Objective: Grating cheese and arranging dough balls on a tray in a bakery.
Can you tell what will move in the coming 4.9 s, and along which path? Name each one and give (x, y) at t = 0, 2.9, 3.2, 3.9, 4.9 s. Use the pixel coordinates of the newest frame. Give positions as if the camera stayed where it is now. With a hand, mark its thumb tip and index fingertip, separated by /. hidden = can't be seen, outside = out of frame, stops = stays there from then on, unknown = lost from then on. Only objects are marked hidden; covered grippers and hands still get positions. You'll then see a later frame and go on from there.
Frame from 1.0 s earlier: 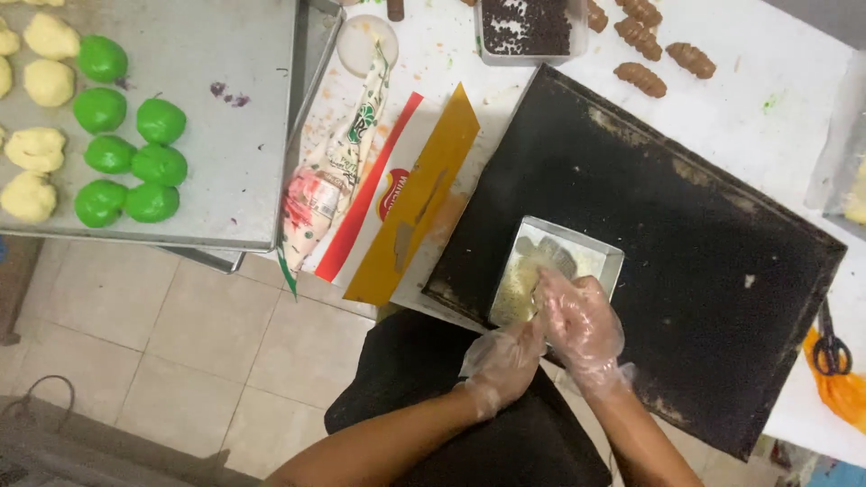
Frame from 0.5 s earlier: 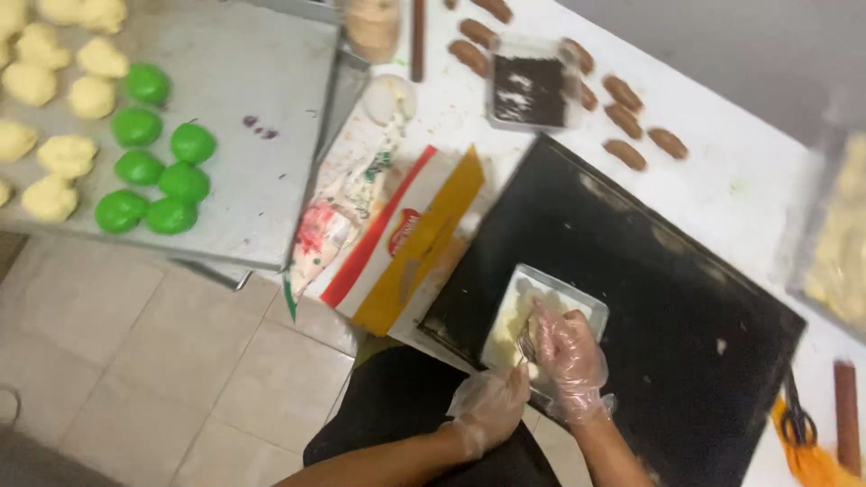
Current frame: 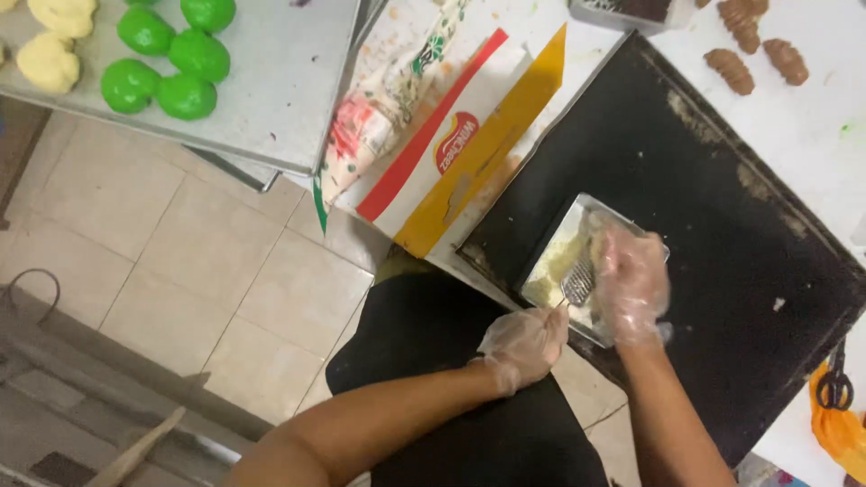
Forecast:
small metal hand grater: (579, 280) (588, 271) (584, 278) (599, 258) (590, 269)
block of cheese: hidden hidden (607, 253) (644, 289) (641, 250)
right hand: (600, 244)/(597, 249) (651, 248)/(611, 227) (609, 236)/(605, 256) (663, 267)/(645, 266) (629, 257)/(633, 258)

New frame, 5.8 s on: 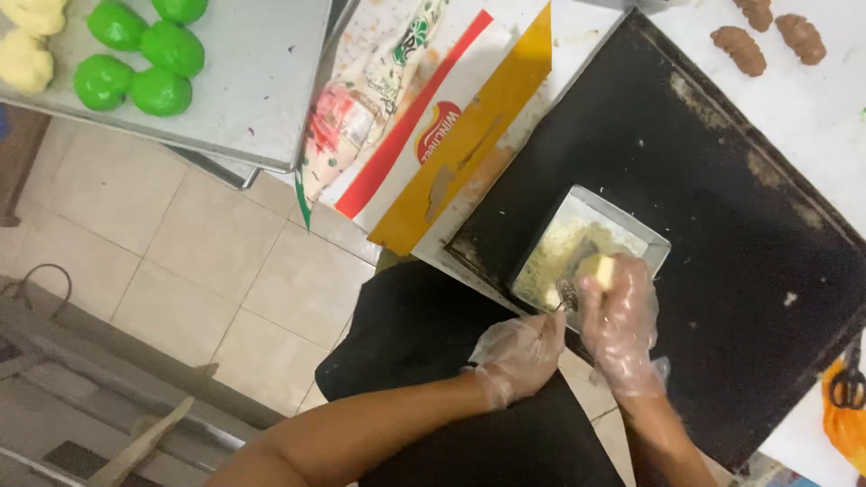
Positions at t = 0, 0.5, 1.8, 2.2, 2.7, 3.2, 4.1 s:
small metal hand grater: (576, 275) (598, 271) (629, 282) (638, 292) (631, 292) (606, 270) (620, 271)
block of cheese: (599, 272) (650, 268) (661, 273) (669, 298) (659, 289) (619, 284) (629, 281)
left hand: (569, 312)/(564, 336) (574, 309)/(564, 343) (629, 353)/(620, 348) (629, 336)/(625, 360) (628, 340)/(624, 353) (594, 336)/(580, 345) (608, 332)/(601, 356)
right hand: (581, 272)/(605, 258) (612, 265)/(648, 255) (643, 280)/(663, 264) (659, 301)/(674, 276) (653, 294)/(670, 267) (610, 295)/(638, 274) (616, 286)/(647, 276)

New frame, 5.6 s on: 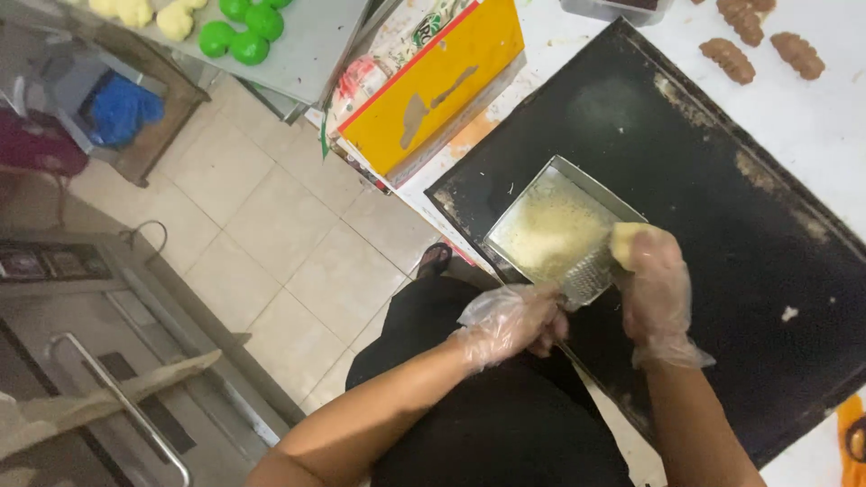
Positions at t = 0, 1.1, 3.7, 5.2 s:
small metal hand grater: (590, 273) (556, 236) (381, 41) hidden
block of cheese: (628, 243) (575, 244) (492, 26) (397, 38)
left hand: (563, 301)/(571, 318) (550, 273)/(551, 292) (316, 64)/(304, 63) (385, 51)/(404, 9)
right hand: (634, 229)/(634, 226) (559, 243)/(596, 246) (478, 17)/(508, 30) (571, 226)/(552, 240)

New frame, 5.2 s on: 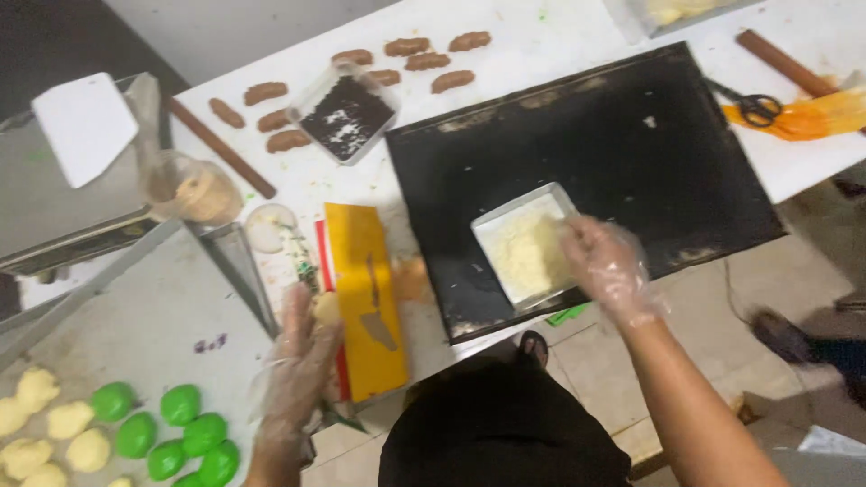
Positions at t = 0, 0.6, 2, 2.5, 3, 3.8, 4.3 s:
square metal tin of grated cheese: (532, 246) (534, 242) (472, 189) (441, 180) (433, 189) stops
left hand: (333, 326)/(298, 292) (465, 292)/(446, 267) (468, 383)/(463, 370) (475, 444)/(463, 427) outside outside outside
right hand: (553, 238)/(553, 256) (582, 237)/(581, 247) (508, 176)/(514, 184) (487, 165)/(497, 167) (272, 380)/(269, 356) (217, 380)/(192, 399) (209, 383)/(195, 384)

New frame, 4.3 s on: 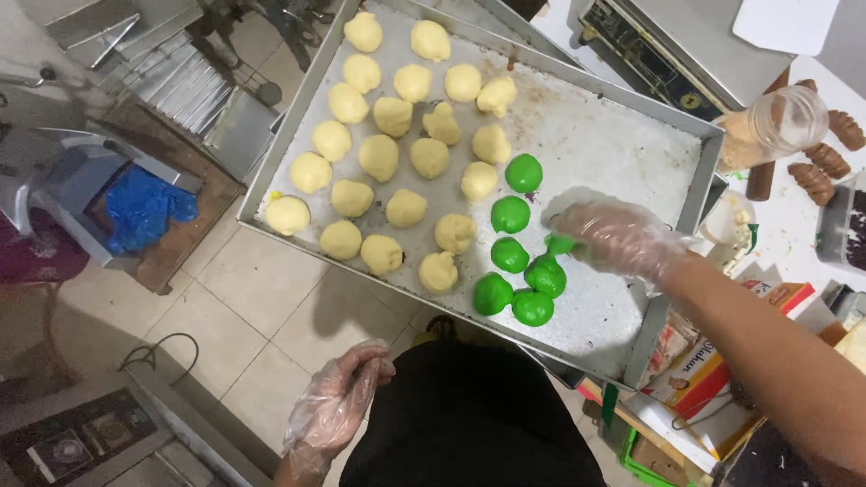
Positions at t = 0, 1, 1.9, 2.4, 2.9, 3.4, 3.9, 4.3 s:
green dough ball: (560, 242) (634, 258) outside outside outside outside outside outside
left hand: (373, 365)/(385, 352) (558, 309)/(563, 283) outside outside outside outside outside outside
right hand: (567, 245)/(546, 225) (657, 264)/(626, 245) outside outside outside outside outside outside

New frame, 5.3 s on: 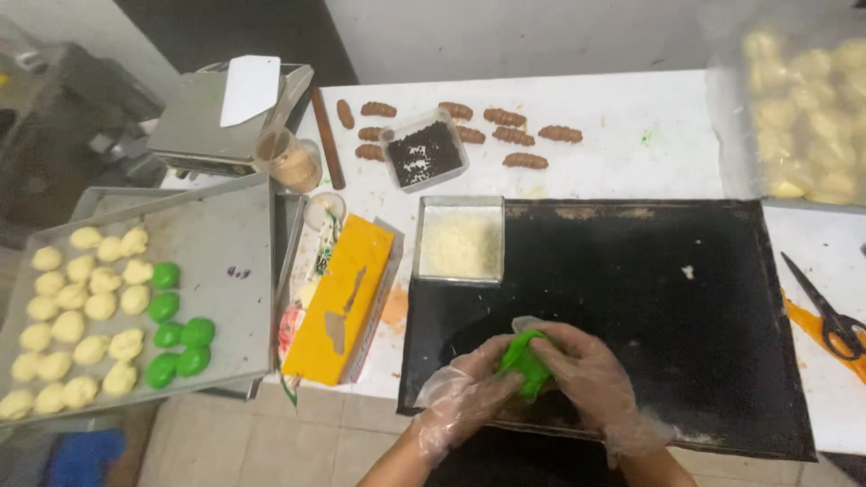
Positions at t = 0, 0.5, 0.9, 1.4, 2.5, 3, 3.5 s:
green dough ball: (526, 360) (460, 356) (463, 354) (532, 362) (463, 342) (453, 352) (492, 364)
left hand: (523, 375)/(525, 343) (445, 366)/(468, 340) (444, 346)/(463, 339) (533, 367)/(529, 331) (451, 360)/(460, 332) (437, 325)/(449, 333) (482, 375)/(491, 344)
right hand: (533, 347)/(522, 329) (475, 338)/(472, 330) (482, 358)/(479, 330) (543, 343)/(538, 323) (482, 334)/(481, 318) (455, 370)/(473, 328) (494, 347)/(498, 326)

